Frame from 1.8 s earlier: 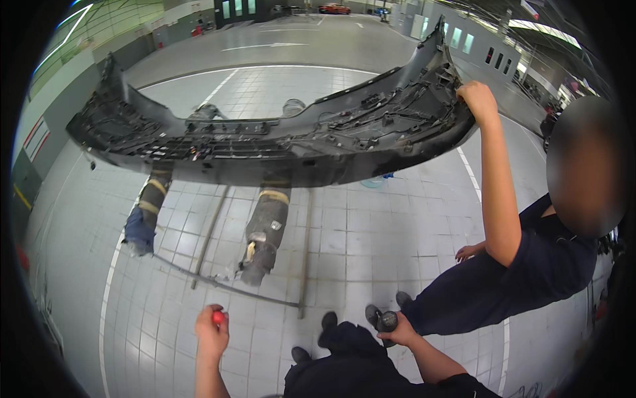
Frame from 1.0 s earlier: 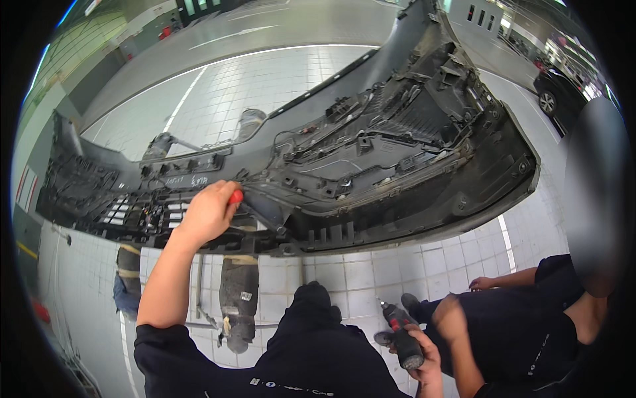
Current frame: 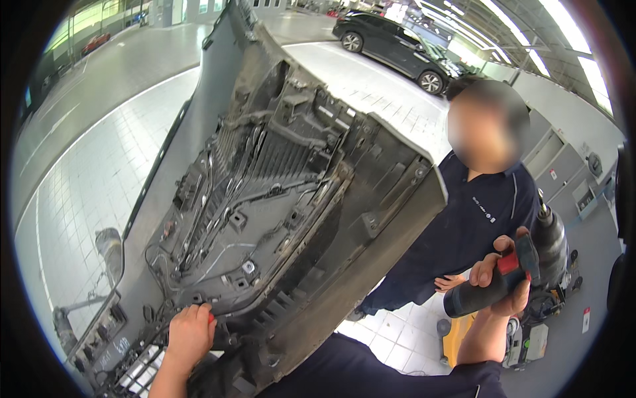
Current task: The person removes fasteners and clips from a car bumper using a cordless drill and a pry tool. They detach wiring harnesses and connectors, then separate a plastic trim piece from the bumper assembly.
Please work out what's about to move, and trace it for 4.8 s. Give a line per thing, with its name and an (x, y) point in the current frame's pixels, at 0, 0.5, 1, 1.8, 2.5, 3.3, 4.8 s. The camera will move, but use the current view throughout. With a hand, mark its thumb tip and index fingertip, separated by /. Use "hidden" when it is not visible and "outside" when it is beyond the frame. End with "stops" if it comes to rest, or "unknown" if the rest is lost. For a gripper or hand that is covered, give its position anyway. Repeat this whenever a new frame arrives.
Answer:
blue and black cordless drill: (522, 264) (494, 204) (325, 192) (319, 174) (316, 170) (393, 241) (469, 252)
red-handled pry tool: (210, 319) (196, 328) (183, 335) stops
left hand: (214, 325)/(208, 311) (209, 302)/(200, 285) (346, 162)/(345, 135) (362, 143)/(357, 135) (359, 143)/(354, 131) (391, 191)/(390, 168) (407, 169)/(397, 168)
right hand: (527, 283)/(513, 223) (498, 235)/(461, 180) (356, 237)/(360, 172) (339, 218)/(362, 160) (329, 212)/(359, 149) (408, 288)/(424, 215) (464, 304)/(466, 222)

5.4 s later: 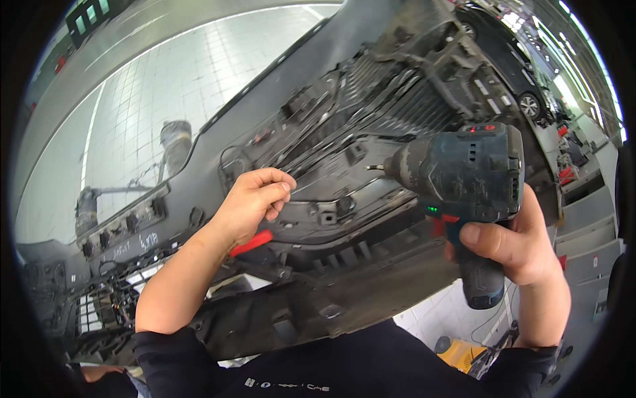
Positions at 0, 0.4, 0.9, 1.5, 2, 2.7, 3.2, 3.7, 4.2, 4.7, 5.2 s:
blue and black cordless drill: (467, 194) (370, 214) (266, 192) (212, 221) (210, 230) (194, 243) (325, 268) (316, 282) (303, 287) (417, 171) (425, 179)
red-handled pry tool: (237, 250) (252, 248) (180, 238) (155, 219) (166, 222) stops
left hand: (286, 186)/(291, 186) (251, 260)/(245, 246) (173, 251)/(168, 243) (165, 241)/(163, 234) (209, 253)/(205, 246) (199, 254)/(198, 244) (284, 283)/(282, 275) (287, 282)/(288, 276) (286, 283)/(289, 273) (292, 233)/(297, 233) (310, 218)/(312, 216)
right hand: (465, 236)/(450, 196) (367, 253)/(357, 218) (279, 222)/(280, 199) (216, 238)/(221, 230) (217, 248)/(219, 234) (218, 258)/(219, 242) (346, 289)/(327, 264) (338, 295)/(312, 265) (328, 293)/(316, 273) (409, 202)/(408, 194) (417, 204)/(416, 196)

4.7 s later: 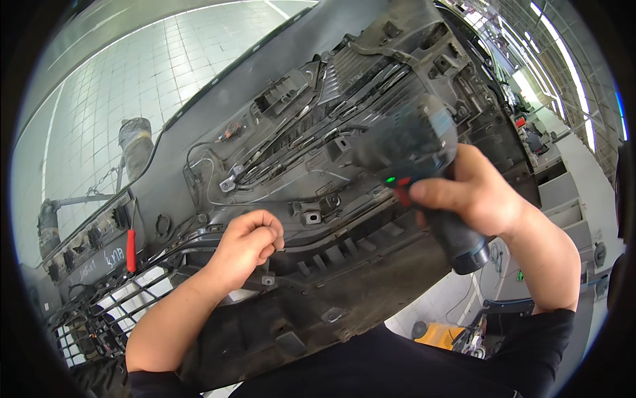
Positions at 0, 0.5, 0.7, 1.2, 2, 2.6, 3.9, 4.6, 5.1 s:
blue and black cordless drill: (417, 164) (423, 172) (413, 170) (417, 156) (564, 116) (517, 150) (427, 172) stops
left hand: (275, 236)/(280, 235) (291, 218)/(292, 215) (289, 218)/(289, 216) (251, 214)/(251, 214) (266, 211)/(267, 210) (392, 125)/(395, 138) (394, 146)/(428, 177) stops
right hand: (413, 196)/(405, 187) (420, 197)/(413, 189) (408, 200)/(402, 193) (417, 183)/(413, 166) (577, 132)/(546, 93) (514, 183)/(503, 141) (438, 218)/(454, 167) stops

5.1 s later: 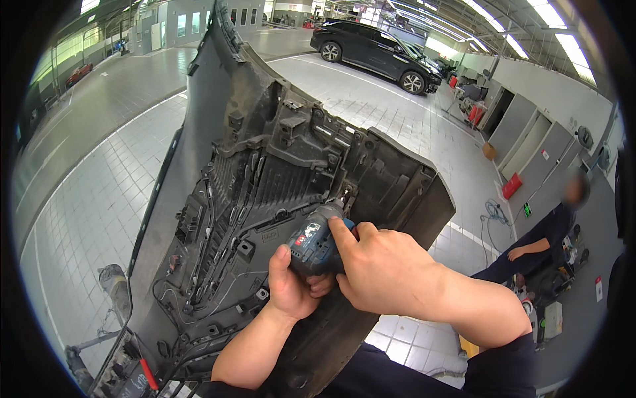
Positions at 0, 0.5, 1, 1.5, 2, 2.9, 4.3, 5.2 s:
blue and black cordless drill: (320, 242) (319, 241) (318, 239) (320, 242) (329, 241) (163, 329) (154, 312) (154, 312)
red-handled pry tool: (143, 361) (143, 361) (143, 361) (143, 361) (143, 361) (143, 361) (155, 333) (155, 333)
left hand: (271, 242)/(332, 241) (281, 241)/(333, 241) (280, 235)/(328, 240) (331, 212)/(335, 186) (350, 197)/(350, 186) (118, 387)/(119, 384) (132, 346)/(133, 349) (148, 358)/(136, 357)
right hand: (348, 277)/(345, 221) (350, 277)/(349, 218) (347, 272)/(347, 216) (349, 275)/(354, 220) (359, 276)/(360, 219) (182, 316)/(165, 305) (177, 349)/(176, 342) (178, 348)/(176, 342)

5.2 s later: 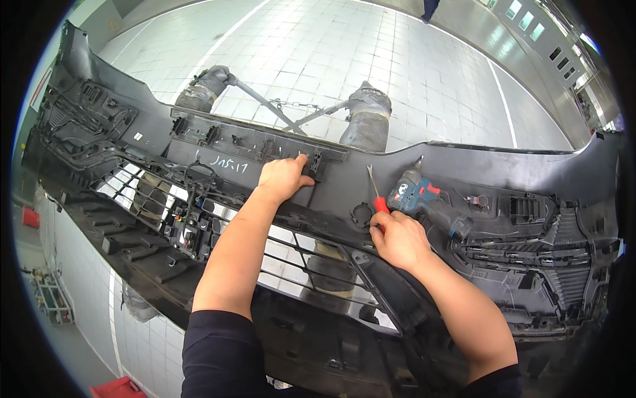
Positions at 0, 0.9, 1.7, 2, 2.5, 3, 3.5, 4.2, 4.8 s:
red-handled pry tool: (379, 199) (376, 195) (380, 198) (379, 192) (534, 332) hidden (573, 333) (542, 307) (533, 303)
left hand: (312, 183)/(299, 165) (301, 168)/(288, 159) (296, 159)/(299, 154) (297, 162)/(299, 152) (291, 112)/(296, 88) unknown
right hand: (374, 231)/(377, 225) (372, 228)/(374, 223) (377, 230)/(379, 224) (396, 227)/(392, 220) unknown

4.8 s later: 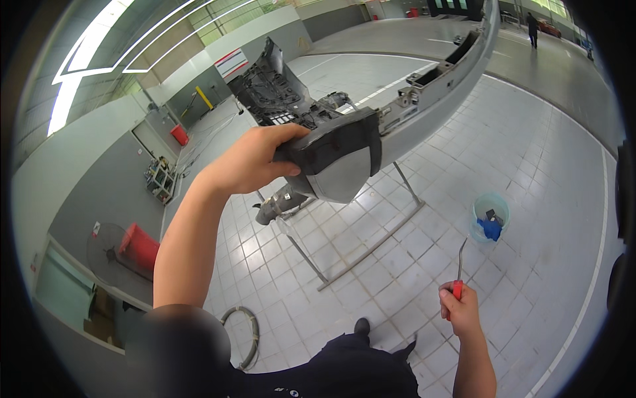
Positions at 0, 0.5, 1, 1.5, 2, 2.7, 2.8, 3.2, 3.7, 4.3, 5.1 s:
red-handled pry tool: (458, 282) (450, 224) (307, 155) (325, 76) (312, 58) (355, 133) (361, 139) (370, 150) (370, 155) (366, 151) (378, 163)
left hand: (294, 173)/(309, 136) (298, 172)/(315, 140) (315, 173)/(301, 149) (303, 171)/(288, 106) (298, 96)/(312, 74) (336, 135)/(350, 131) (341, 139)/(355, 135) (350, 148)/(364, 147) (354, 154)/(367, 152) (354, 153)/(370, 148) (363, 154)/(376, 164)
right hand: (442, 292)/(440, 293) (428, 242)/(428, 235) (321, 161)/(314, 141) (280, 102)/(306, 84) (284, 125)/(333, 104) (315, 143)/(333, 159) (314, 132)/(355, 146) (328, 142)/(399, 151) (327, 153)/(403, 161) (313, 174)/(400, 193) (317, 151)/(418, 157)

